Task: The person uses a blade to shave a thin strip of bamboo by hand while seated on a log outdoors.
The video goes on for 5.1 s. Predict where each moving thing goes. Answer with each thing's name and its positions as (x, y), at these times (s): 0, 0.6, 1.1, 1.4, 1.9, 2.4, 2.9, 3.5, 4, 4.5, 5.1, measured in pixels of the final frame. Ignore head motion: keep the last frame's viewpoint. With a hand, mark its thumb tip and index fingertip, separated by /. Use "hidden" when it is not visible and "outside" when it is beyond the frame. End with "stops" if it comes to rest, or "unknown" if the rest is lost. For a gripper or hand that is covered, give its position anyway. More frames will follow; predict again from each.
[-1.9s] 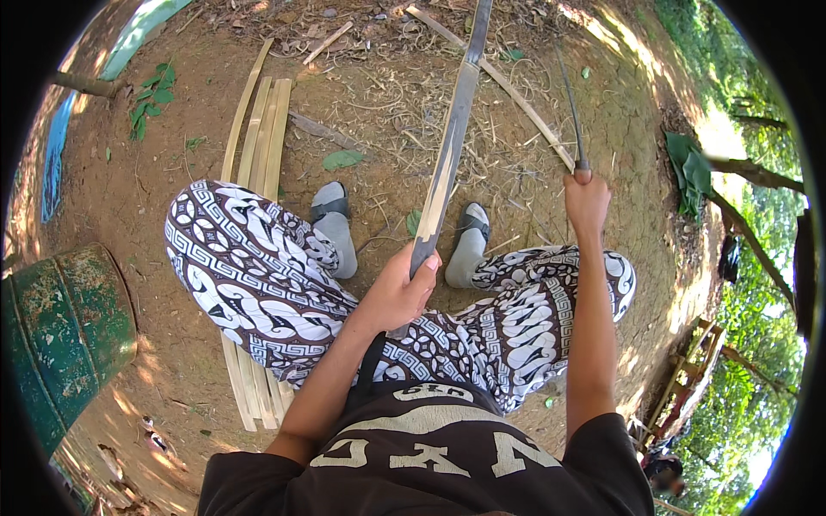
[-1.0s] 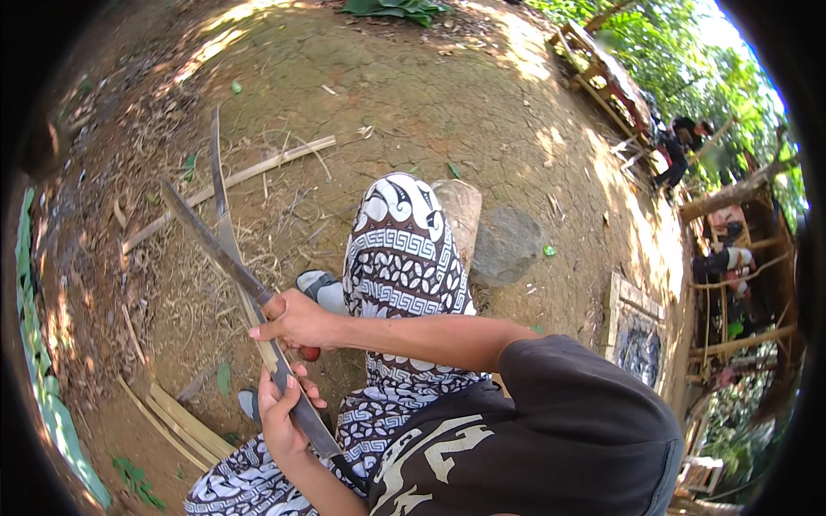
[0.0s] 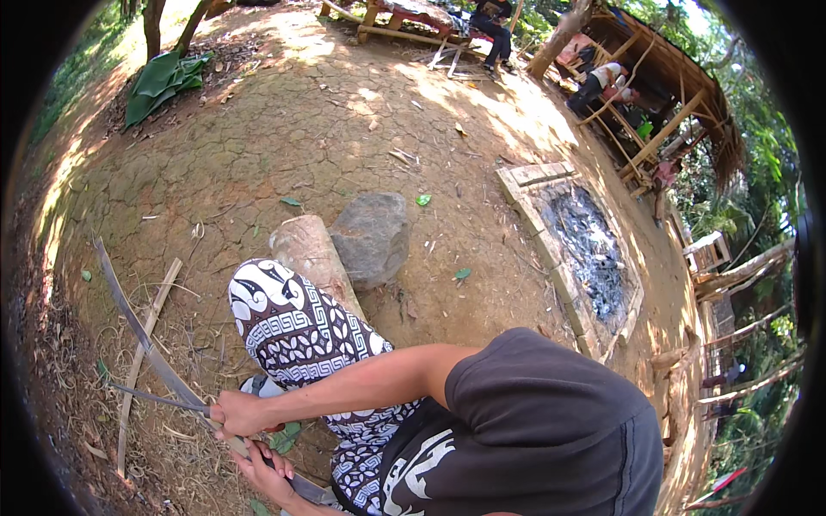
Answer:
long bamboo strip with dark skin: (168, 374) (175, 381) (176, 379) (176, 378) (176, 380) (175, 381) (181, 382) (177, 435) (182, 467) (186, 462) (178, 468)
machete with wooden handle: (178, 404) (192, 414) (193, 415) (194, 415) (194, 415) (194, 416) (195, 415) (176, 429) (258, 493) (175, 420) (258, 480)
left hand: (242, 442)/(245, 439) (249, 441)/(250, 438) (245, 445)/(256, 446) (245, 445)/(257, 447) (241, 449)/(259, 450) (239, 451)/(257, 452) (242, 449)/(259, 453) (246, 461)/(248, 452) (256, 476)/(260, 471) (264, 474)/(266, 465) (258, 480)/(260, 472)
right hand: (221, 438)/(237, 421) (227, 439)/(237, 431) (230, 441)/(237, 429) (231, 442)/(237, 431) (231, 441)/(238, 430) (234, 439)/(234, 430) (234, 440)/(240, 431) (222, 442)/(239, 427) (259, 442)/(251, 440) (206, 393)/(205, 382) (250, 431)/(242, 429)

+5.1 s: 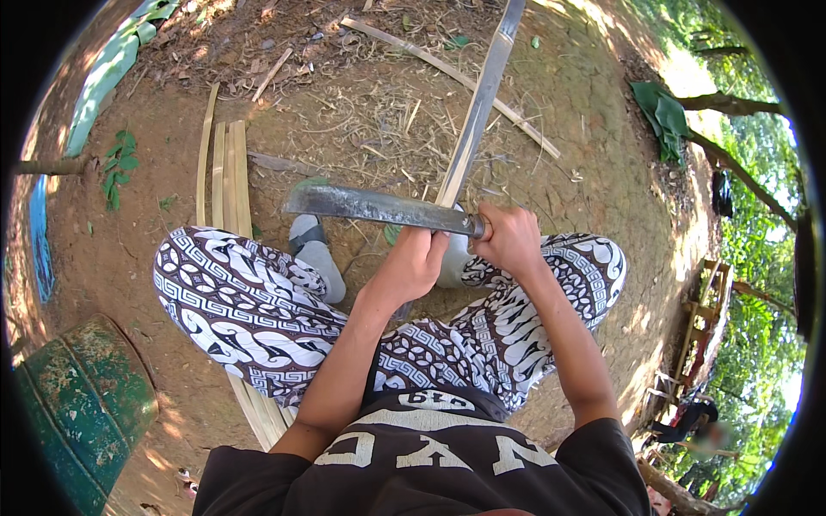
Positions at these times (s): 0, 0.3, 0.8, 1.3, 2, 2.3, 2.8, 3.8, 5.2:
long bamboo strip with dark skin: (472, 129) (472, 123) (482, 124) (482, 124) (471, 123) (468, 124) (467, 119) (466, 163) (447, 166)
machete with wooden handle: (408, 214) (457, 157) (417, 202) (411, 208) (419, 180) (437, 174) (436, 176) (417, 228) (401, 238)
left hand: (448, 230)/(448, 232) (450, 228)/(445, 225) (452, 232)/(451, 215) (450, 235)/(451, 220) (443, 231)/(434, 231) (441, 235)/(430, 237) (439, 241)/(430, 243) (451, 259)/(454, 243) (436, 275)/(429, 272)
right hand: (483, 230)/(490, 223) (518, 185)/(523, 183) (495, 220)/(497, 215) (487, 219)/(491, 213) (492, 198)/(494, 193) (501, 183)/(502, 176) (511, 174)/(514, 175) (478, 262)/(484, 260) (455, 276)/(466, 273)

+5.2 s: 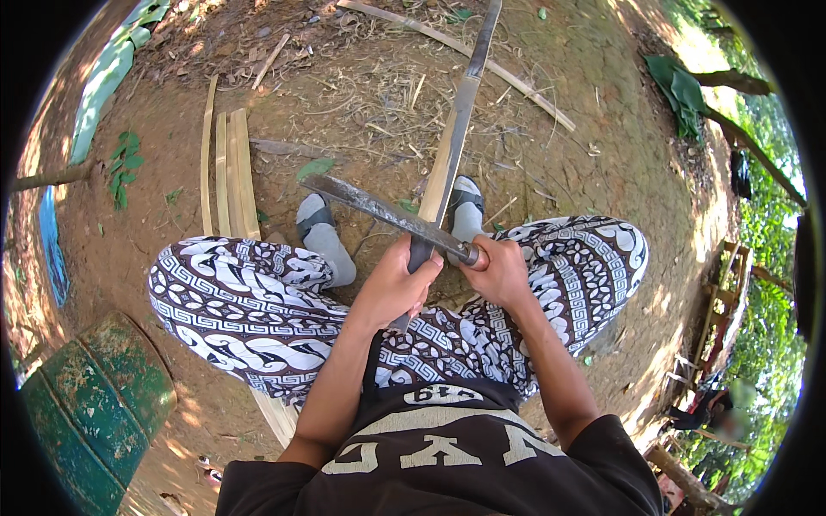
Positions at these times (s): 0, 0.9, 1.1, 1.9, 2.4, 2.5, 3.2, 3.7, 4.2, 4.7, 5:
long bamboo strip with dark skin: (450, 144) (467, 167) (468, 165) (464, 166) (468, 160) (467, 162) (476, 165) (507, 146) (531, 166) (528, 167) (535, 170)
machete with wooden handle: (407, 222) (406, 236) (412, 222) (405, 237) (441, 200) (405, 231) (536, 153) (431, 187) (479, 191) stops
left hand: (442, 263)/(434, 260) (435, 254)/(438, 269) (435, 252)/(437, 266) (433, 251)/(435, 264) (435, 247)/(441, 262) (437, 250)/(441, 264) (427, 255)/(429, 265) (439, 242)/(433, 250) (464, 246)/(448, 246) (457, 243)/(447, 247) (464, 248)/(451, 254)
right hand: (465, 261)/(477, 258) (467, 263)/(473, 262) (469, 249)/(474, 247) (467, 256)/(470, 252) (487, 247)/(493, 249) (473, 262)/(478, 259) (521, 200)/(520, 202) (454, 260)/(451, 258) (461, 255)/(465, 261) (457, 261)/(463, 268) (452, 260)/(458, 266)

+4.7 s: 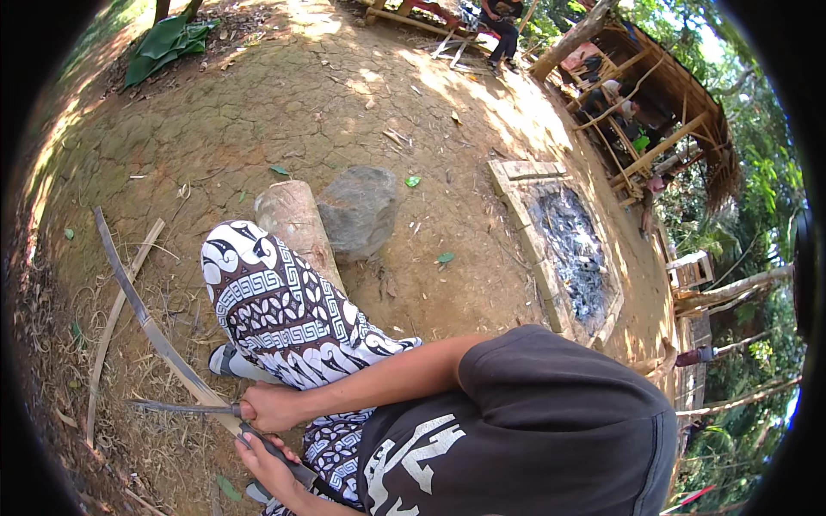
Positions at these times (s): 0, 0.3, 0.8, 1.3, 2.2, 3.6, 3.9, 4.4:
long bamboo strip with dark skin: (173, 359) (173, 353) (173, 350) (173, 351) (170, 361) (178, 384) stops
machete with wooden handle: (201, 409) (202, 406) (202, 403) (201, 404) (198, 418) (150, 271) (217, 387) (170, 259)
left hand: (244, 431)/(252, 430) (247, 427)/(257, 429) (249, 421)/(256, 424) (248, 422)/(257, 425) (240, 435)/(254, 430) (243, 424)/(260, 417) (240, 424)/(257, 415) (249, 424)/(267, 418)
right hand: (262, 423)/(267, 417) (262, 426)/(267, 419) (261, 424)/(268, 420) (262, 425)/(267, 420) (257, 419)/(259, 414) (195, 271)/(200, 264) (233, 337)/(232, 328) (195, 253)/(201, 246)

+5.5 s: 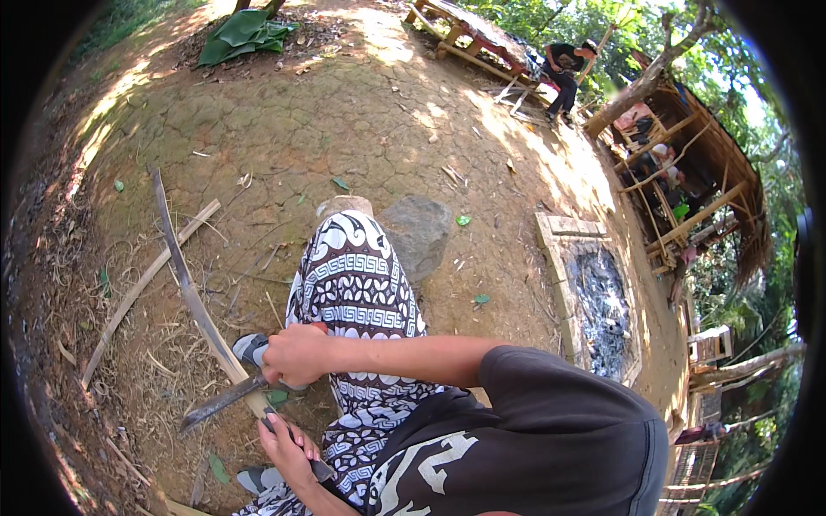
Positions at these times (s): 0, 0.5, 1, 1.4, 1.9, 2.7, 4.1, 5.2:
long bamboo strip with dark skin: (212, 334) (207, 325) (215, 338) (226, 348) (221, 352) (218, 355) (226, 353) (217, 352)
machete with wooden handle: (232, 395) (233, 394) (236, 395) (250, 386) (262, 397) (225, 269) (258, 365) (246, 391)
left hand: (268, 414)/(282, 421) (265, 416)/(276, 417) (268, 414)/(284, 415) (279, 408)/(298, 400) (276, 411)/(297, 404) (272, 411)/(292, 405) (285, 410)/(303, 410) (273, 420)/(269, 417)
right hand: (289, 378)/(287, 374) (288, 383)/(283, 383) (281, 369)/(282, 362) (292, 359)/(296, 349) (292, 356)/(292, 347) (255, 276)/(269, 270) (281, 326)/(284, 318) (297, 361)/(298, 357)

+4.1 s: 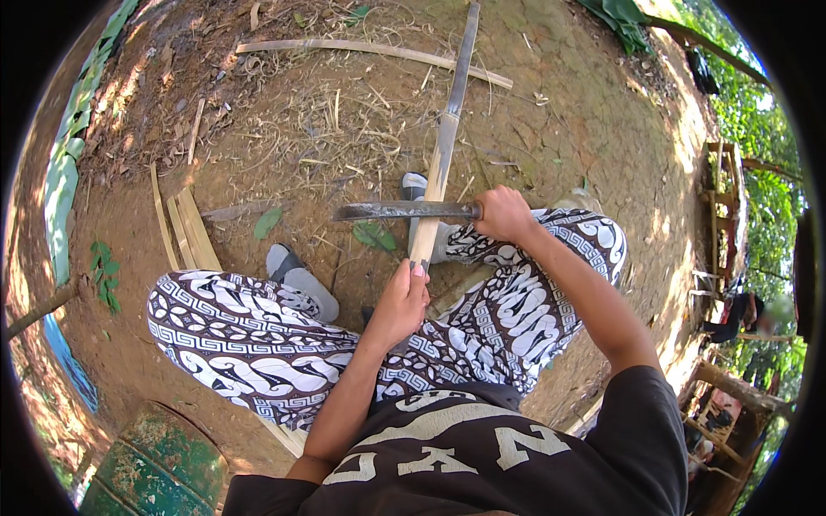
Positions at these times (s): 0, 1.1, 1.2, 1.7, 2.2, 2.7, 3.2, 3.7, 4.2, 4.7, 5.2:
long bamboo strip with dark skin: (438, 175) (440, 167) (439, 168) (432, 181) (431, 184) (433, 186) (433, 188) (432, 193) stops
machete with wooden handle: (423, 209) (415, 216) (416, 211) (410, 230) (413, 244) (485, 124) (410, 208) (413, 225) (458, 147) (421, 212) (436, 191)
left hand: (419, 266)/(425, 282) (408, 262)/(404, 254) (405, 262)/(400, 261) (404, 249)/(416, 264) (411, 258)/(421, 279) (414, 262)/(425, 282) (413, 245)/(429, 269) (416, 252)/(427, 275) (415, 248)/(429, 271) (421, 252)/(429, 275) (423, 250)/(433, 273)
right hand: (480, 214)/(486, 212) (475, 252)/(475, 250) (476, 252)/(476, 250) (473, 251)/(477, 249) (469, 248)/(473, 240) (512, 155)/(518, 166) (472, 228)/(479, 228) (470, 232)/(474, 225) (500, 185)/(506, 191) (479, 217)/(484, 217) (493, 213)/(499, 214)

